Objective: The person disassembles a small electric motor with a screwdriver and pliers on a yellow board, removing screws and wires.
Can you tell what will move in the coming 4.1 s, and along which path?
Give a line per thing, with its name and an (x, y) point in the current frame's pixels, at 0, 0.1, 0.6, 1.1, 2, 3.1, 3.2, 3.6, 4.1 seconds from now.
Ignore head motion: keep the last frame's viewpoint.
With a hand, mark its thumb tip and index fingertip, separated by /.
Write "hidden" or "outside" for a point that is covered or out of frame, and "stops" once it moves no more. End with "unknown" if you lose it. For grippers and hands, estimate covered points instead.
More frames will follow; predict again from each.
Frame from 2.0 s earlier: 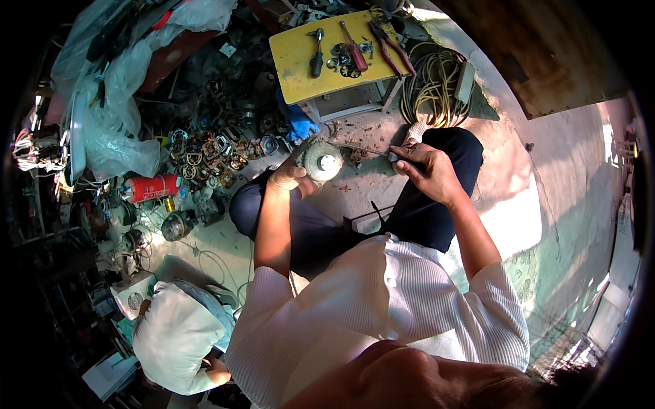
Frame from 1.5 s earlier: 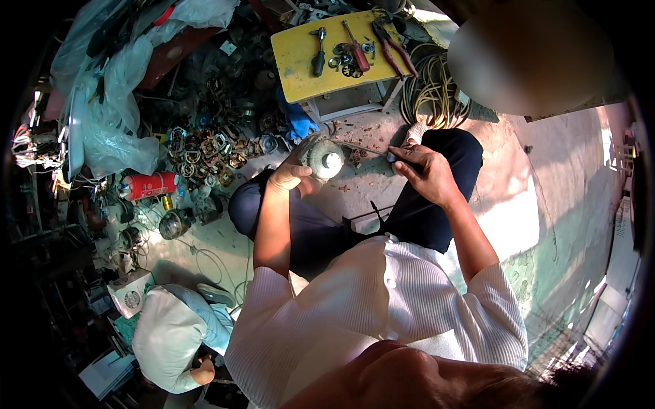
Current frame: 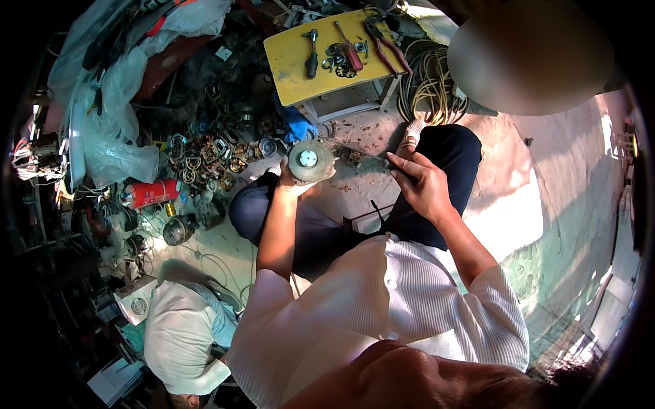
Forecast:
small gray electric motor: (310, 162) (309, 162) (325, 166) (326, 155) (326, 153) (286, 75) (290, 75) stops
long screwdriver with dark blue handle: (385, 162) (385, 163) (378, 166) (380, 159) (380, 156) (311, 29) stops
left hand: (277, 155)/(319, 143) (275, 156)/(318, 142) (303, 174)/(332, 149) (327, 173)/(322, 133) (333, 173)/(322, 133) (300, 89)/(274, 61) (304, 89)/(277, 62) (302, 85)/(274, 61) (307, 84)/(278, 57)
right hand: (397, 174)/(392, 156) (397, 176)/(392, 158) (391, 173)/(389, 158) (394, 170)/(392, 157) (399, 159)/(393, 156) (338, 37)/(343, 25) (321, 42)/(332, 26) (320, 45)/(325, 37) (319, 55)/(317, 52)

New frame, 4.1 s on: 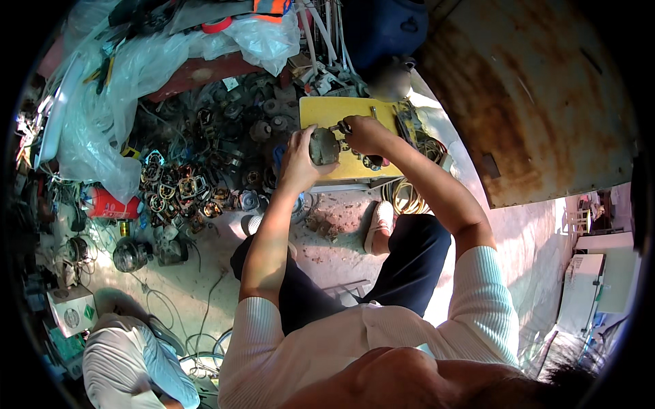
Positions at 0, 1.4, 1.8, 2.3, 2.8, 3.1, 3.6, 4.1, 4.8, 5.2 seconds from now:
ratchet wrench with black grip: (360, 143) (343, 134) (353, 129) (359, 138) (359, 146) (357, 146) (345, 147) (355, 149) (348, 148) (355, 135)
right hand: (352, 137)/(349, 133) (350, 143)/(355, 146) (341, 137)/(341, 138) (347, 133)/(346, 138) (349, 146)/(349, 155) (351, 143)/(343, 144) (343, 141)/(342, 125) (344, 139)/(338, 132) (345, 148)/(349, 126) (344, 129)/(346, 137)

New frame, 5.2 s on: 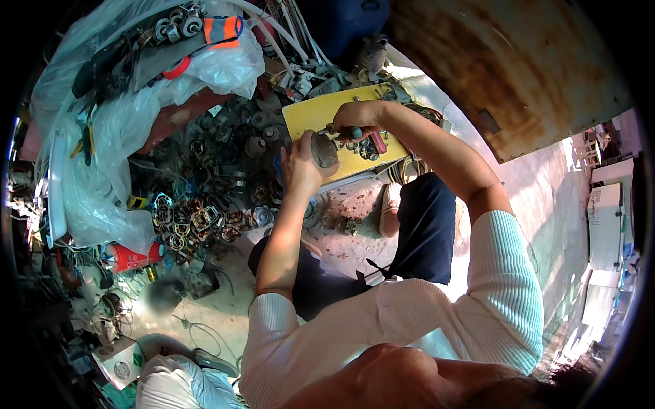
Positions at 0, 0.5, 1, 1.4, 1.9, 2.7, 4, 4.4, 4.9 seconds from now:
ratchet wrench with black grip: (344, 132) (339, 140) (386, 107) (382, 109) (378, 102) stops
red-handled nut driver: (375, 134) (375, 134) (375, 134) (375, 134) (380, 113) (369, 119) (355, 120) stops
left hand: (336, 165)/(311, 131) (332, 163)/(307, 129) (335, 168)/(306, 126) (306, 152)/(278, 135) (274, 162)/(264, 151) (326, 162)/(295, 141) (326, 165)/(298, 143) stops
right hand: (332, 128)/(335, 136) (339, 145)/(331, 121) (383, 107)/(387, 106) (377, 112)/(385, 112) (374, 109)/(382, 113) (388, 107)/(379, 113) (381, 109)/(374, 106) stops

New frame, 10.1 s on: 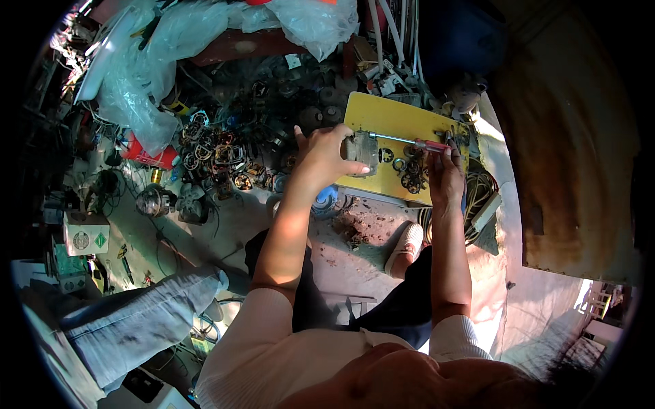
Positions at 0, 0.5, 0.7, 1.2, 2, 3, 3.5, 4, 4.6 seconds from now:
red-handled nut driver: (414, 142) (421, 142) (420, 141) (419, 139) (422, 137) stops
right hand: (447, 150)/(448, 141) (452, 145)/(452, 134) (447, 147)/(445, 140) (448, 143)/(450, 134) (452, 142)/(454, 132) stops

